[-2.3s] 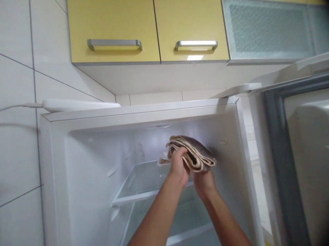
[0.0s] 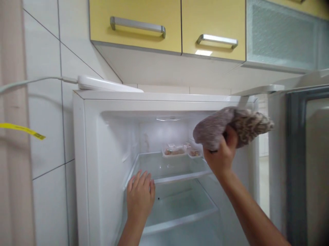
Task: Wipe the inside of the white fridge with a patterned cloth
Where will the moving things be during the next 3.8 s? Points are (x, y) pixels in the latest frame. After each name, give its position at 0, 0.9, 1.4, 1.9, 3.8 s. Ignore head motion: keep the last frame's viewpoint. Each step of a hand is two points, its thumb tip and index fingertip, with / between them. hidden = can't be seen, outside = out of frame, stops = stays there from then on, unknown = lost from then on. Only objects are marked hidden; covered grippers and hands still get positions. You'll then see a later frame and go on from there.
grey-brown patterned cloth: hidden (191, 132) (197, 136) (221, 147) (221, 176)

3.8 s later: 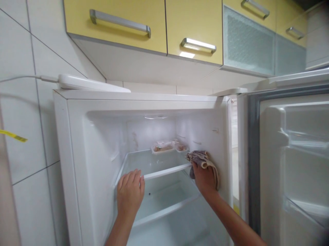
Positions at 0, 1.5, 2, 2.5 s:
grey-brown patterned cloth: (204, 166) outside outside outside
right hand: (198, 169)/(193, 160) outside/(196, 239) unknown

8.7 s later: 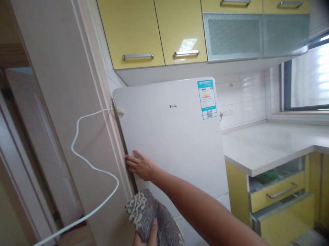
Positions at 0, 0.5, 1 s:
white fridge door: (172, 147) (172, 146) (167, 142)
right hand: (136, 174)/(131, 170) (136, 176)/(133, 174) (232, 197)/(213, 202)

